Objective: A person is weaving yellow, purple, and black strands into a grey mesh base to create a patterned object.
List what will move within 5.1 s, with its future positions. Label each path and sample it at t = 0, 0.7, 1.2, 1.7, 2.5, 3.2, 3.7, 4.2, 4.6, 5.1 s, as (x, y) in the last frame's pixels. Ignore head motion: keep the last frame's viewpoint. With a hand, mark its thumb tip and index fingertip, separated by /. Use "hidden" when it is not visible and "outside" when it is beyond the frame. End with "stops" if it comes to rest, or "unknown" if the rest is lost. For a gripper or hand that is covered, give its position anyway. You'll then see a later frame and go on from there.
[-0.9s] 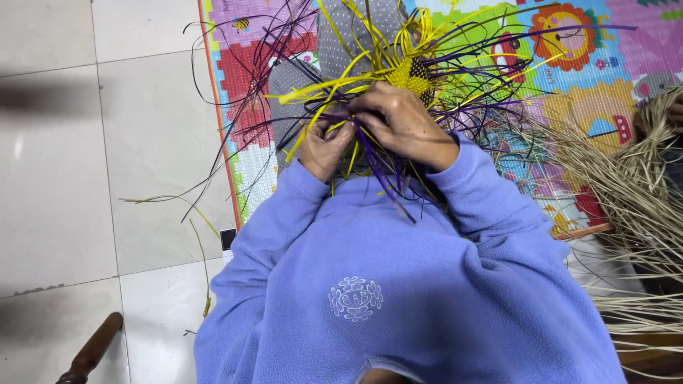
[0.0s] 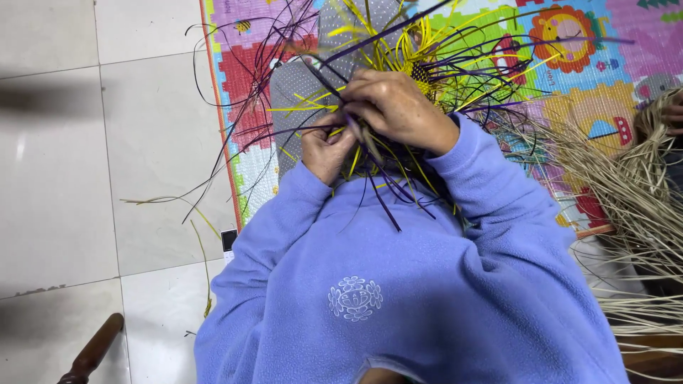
yellow and purple woven piece with loose strands: (395, 92) (400, 105) (402, 106) (403, 101) (409, 94) (405, 95) (405, 95) (405, 94) (398, 102) (399, 104)
left hand: (354, 132)/(349, 120) (362, 128)/(356, 121) (366, 121)/(362, 123) (360, 127)/(358, 133) (365, 127)/(361, 124) (356, 130)/(354, 126) (361, 130)/(357, 122) (363, 132)/(357, 125) (354, 126)/(352, 127) (361, 122)/(357, 123)
right hand: (354, 107)/(348, 101) (378, 149)/(376, 150) (385, 156)/(392, 150) (383, 140)/(390, 135) (381, 122)/(377, 117) (373, 137)/(370, 132) (361, 118)/(355, 113) (361, 121)/(360, 116) (376, 153)/(384, 154) (378, 162)/(389, 163)

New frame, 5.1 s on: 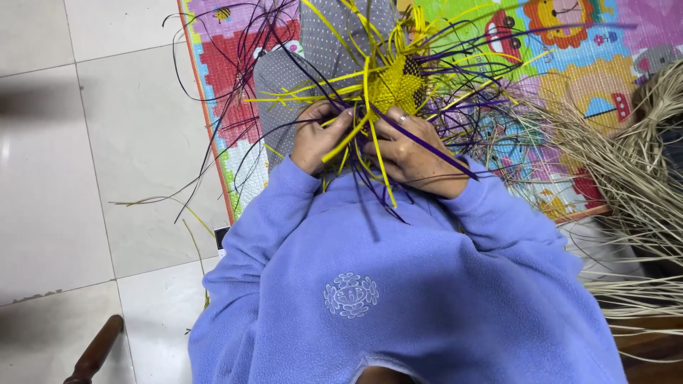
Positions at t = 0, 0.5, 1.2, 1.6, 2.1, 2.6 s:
yellow and purple woven piece with loose strands: (388, 95) (392, 81) stops
right hand: (368, 155)/(379, 156) (370, 130)/(373, 113) (389, 121)/(387, 126) (379, 128)/(383, 123) (384, 130)/(378, 124) (391, 130)/(385, 117)

